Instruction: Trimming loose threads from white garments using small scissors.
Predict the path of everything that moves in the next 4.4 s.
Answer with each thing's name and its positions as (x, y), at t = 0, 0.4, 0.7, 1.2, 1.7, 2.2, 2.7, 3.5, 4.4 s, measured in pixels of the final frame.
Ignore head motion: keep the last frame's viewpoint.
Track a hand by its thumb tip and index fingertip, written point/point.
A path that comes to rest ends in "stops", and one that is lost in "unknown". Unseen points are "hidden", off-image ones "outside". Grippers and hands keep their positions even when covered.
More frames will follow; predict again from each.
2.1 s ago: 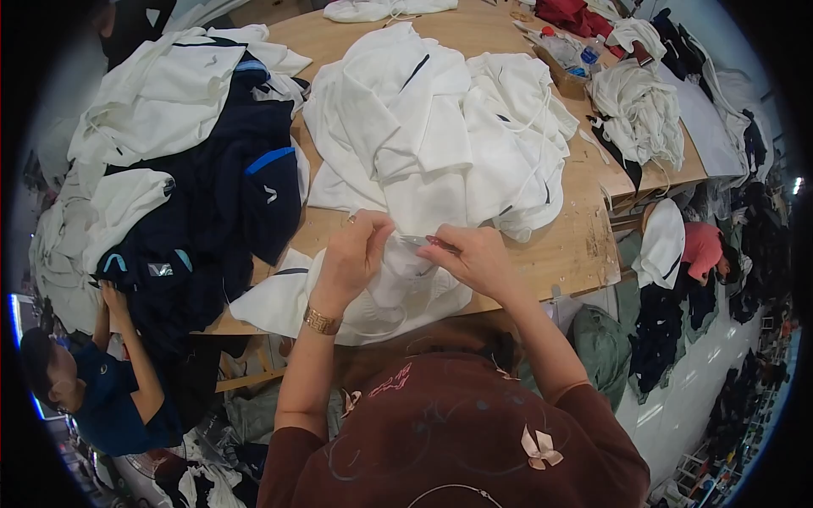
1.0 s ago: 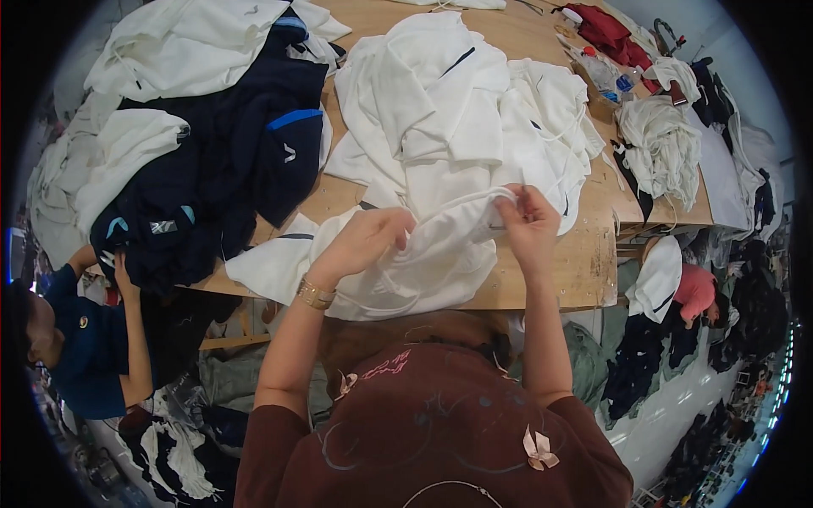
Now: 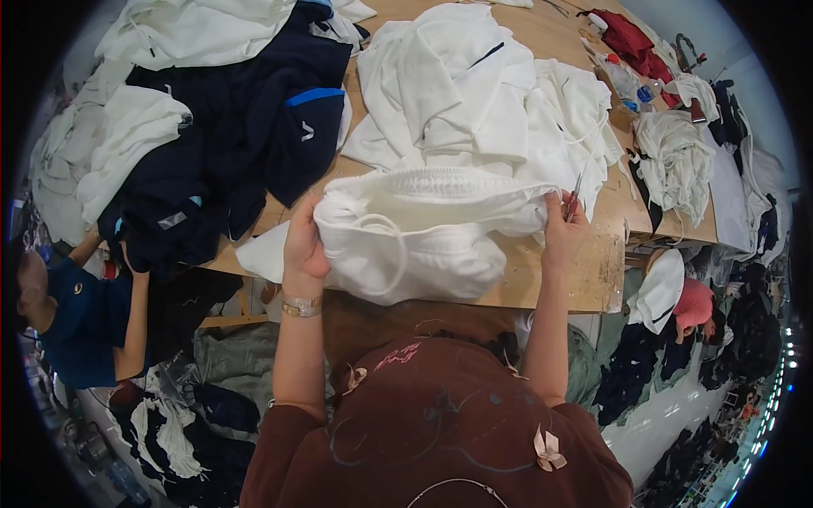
white shorts with dark stripes: (409, 239) (410, 234) (368, 235) (371, 225) (369, 224) (394, 224) (416, 233) (414, 219) (407, 212)
small red thread snips: (573, 201) (545, 200) (418, 310) (467, 215) (453, 272) (493, 244) (551, 191) (546, 196) (527, 211)
left hand: (326, 196)/(351, 184) (333, 189)/(326, 181) (404, 195)/(422, 188) (403, 206)/(407, 170) (411, 192)/(432, 194) (375, 169)/(399, 162) (406, 260)/(392, 226) (467, 213)/(466, 180) (460, 210)/(452, 186)
right hand: (550, 191)/(551, 195) (529, 183)/(536, 182) (427, 271)/(418, 254) (440, 232)/(447, 224) (455, 245)/(450, 223) (489, 235)/(495, 223) (534, 192)/(556, 177) (525, 191)/(515, 186) (495, 213)/(491, 213)

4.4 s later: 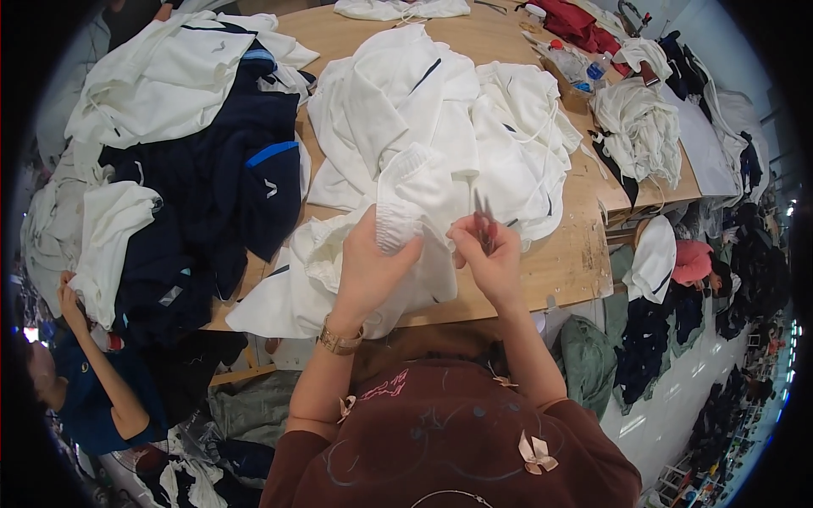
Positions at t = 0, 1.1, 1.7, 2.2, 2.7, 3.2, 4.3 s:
small red thread snips: (484, 224) (469, 237) (445, 247) (480, 243) (467, 245) (434, 249) (425, 249)
left hand: (418, 238)/(407, 216) (418, 242)/(412, 213) (419, 248)/(414, 216) (328, 230)/(308, 209) (419, 244)/(402, 257) (382, 237)/(383, 217) unknown
right hand: (453, 233)/(450, 234) (448, 248)/(461, 243) (433, 260)/(458, 254) (460, 242)/(462, 238) (451, 244)/(449, 245) (428, 257)/(437, 257) (415, 261)/(430, 256)

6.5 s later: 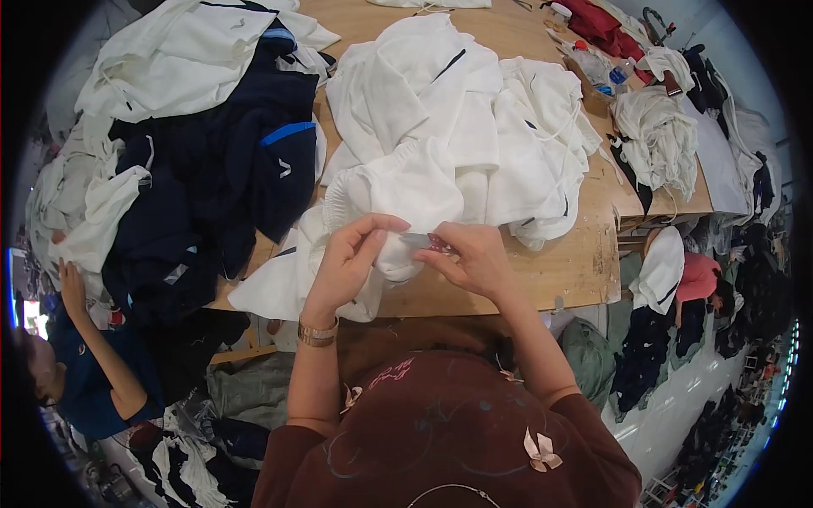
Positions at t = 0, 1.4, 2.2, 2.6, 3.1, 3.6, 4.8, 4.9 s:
white shorts with dark stripes: (362, 229) (398, 243) (344, 235) (340, 236) (347, 236) (385, 226) stops
small red thread snips: (429, 243) (539, 206) (516, 225) (398, 246) (423, 199) (551, 180) (509, 194) (499, 197)
left hand: (383, 231)/(403, 229) (401, 249)/(401, 249) (262, 234)/(265, 221) (264, 242)/(271, 229) (307, 244)/(321, 250) (365, 214)/(366, 191) (377, 217)/(383, 233) (384, 220)/(388, 234)
right hand: (422, 257)/(440, 244) (519, 202)/(512, 197) (496, 223)/(490, 217) (384, 249)/(385, 219) (402, 206)/(404, 203) (525, 168)/(525, 159) (474, 199)/(473, 205) (469, 200)/(470, 206)

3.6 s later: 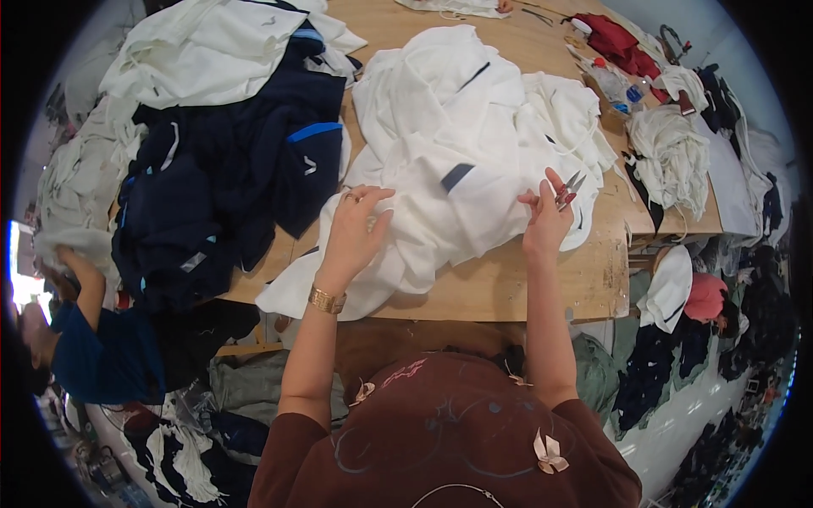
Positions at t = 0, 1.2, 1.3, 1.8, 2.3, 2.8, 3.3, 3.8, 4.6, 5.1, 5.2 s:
small red thread snips: (568, 193) (527, 204) (518, 207) (464, 238) (452, 240) (456, 238) (452, 242) (454, 243) (467, 236) (460, 259) (446, 283)
left hand: (388, 215)/(390, 193) (402, 218)/(406, 234) (408, 222)/(410, 236) (401, 215)/(399, 211) (407, 216)/(403, 212) (407, 214)/(404, 211) (404, 211)/(403, 209) (403, 209)/(402, 208) (404, 210)/(403, 209) (384, 218)/(386, 237) (388, 219)/(406, 252)
right hand: (544, 180)/(543, 171) (495, 207)/(493, 213) (489, 208)/(490, 214) (448, 245)/(470, 244) (437, 254)/(463, 246) (440, 253)/(464, 246) (437, 253)/(464, 244) (439, 257)/(465, 250) (443, 243)/(463, 239) (454, 250)/(454, 231) (448, 263)/(444, 247)

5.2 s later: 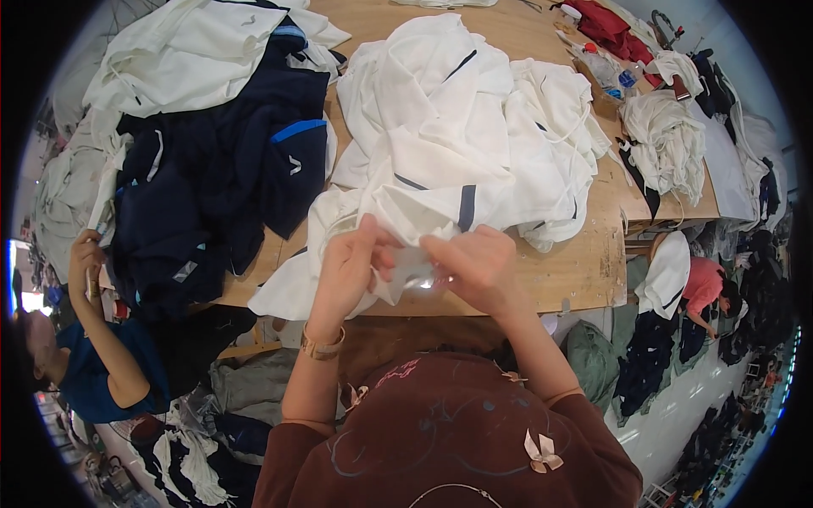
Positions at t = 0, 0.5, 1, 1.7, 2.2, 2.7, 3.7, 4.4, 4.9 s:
small red thread snips: (437, 281) (467, 273) (490, 246) (461, 254) (478, 243) (469, 245) (458, 254) stops
left hand: (374, 217)/(395, 250) (385, 220)/(420, 215) (419, 242)/(451, 236) (405, 237)/(435, 232) (411, 245)/(435, 240) (419, 248)/(431, 237) (434, 254)/(441, 245) (437, 260)/(438, 244) (419, 246)/(428, 230)
right hand: (438, 260)/(433, 244) (456, 270)/(455, 255) (454, 249)/(457, 251) (448, 265)/(471, 259) (458, 256)/(474, 253) (463, 252)/(470, 257) (449, 265)/(470, 270) (444, 270)/(471, 271) (455, 265)/(470, 266)

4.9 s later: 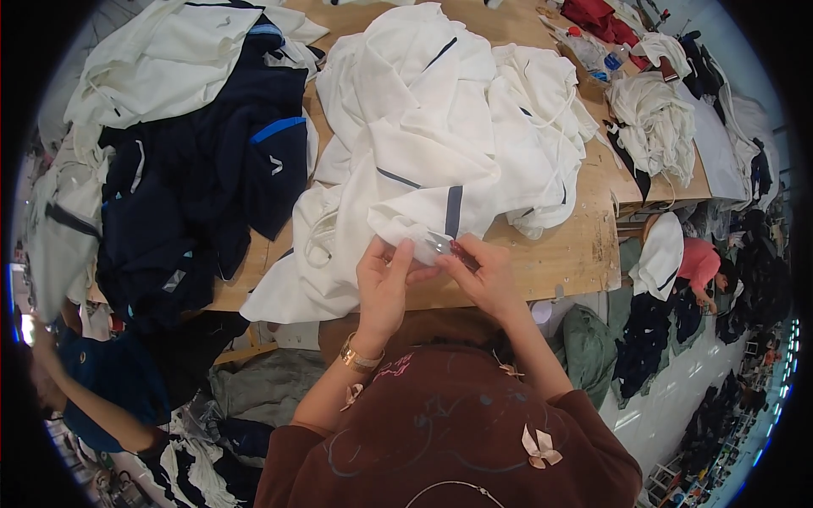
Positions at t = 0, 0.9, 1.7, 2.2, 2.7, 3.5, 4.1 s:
small red thread snips: (448, 245) (472, 229) (512, 232) (487, 228) (446, 244) stops
left hand: (405, 241)/(413, 224) (420, 247)/(428, 235) (405, 239)/(417, 226) (413, 245)/(421, 230) stops
right hand: (443, 258)/(459, 258) (454, 241)/(458, 244) (476, 234)/(477, 228) (458, 230)/(463, 225) (437, 256)/(457, 255) (434, 258)/(459, 259) (431, 260)/(461, 262)

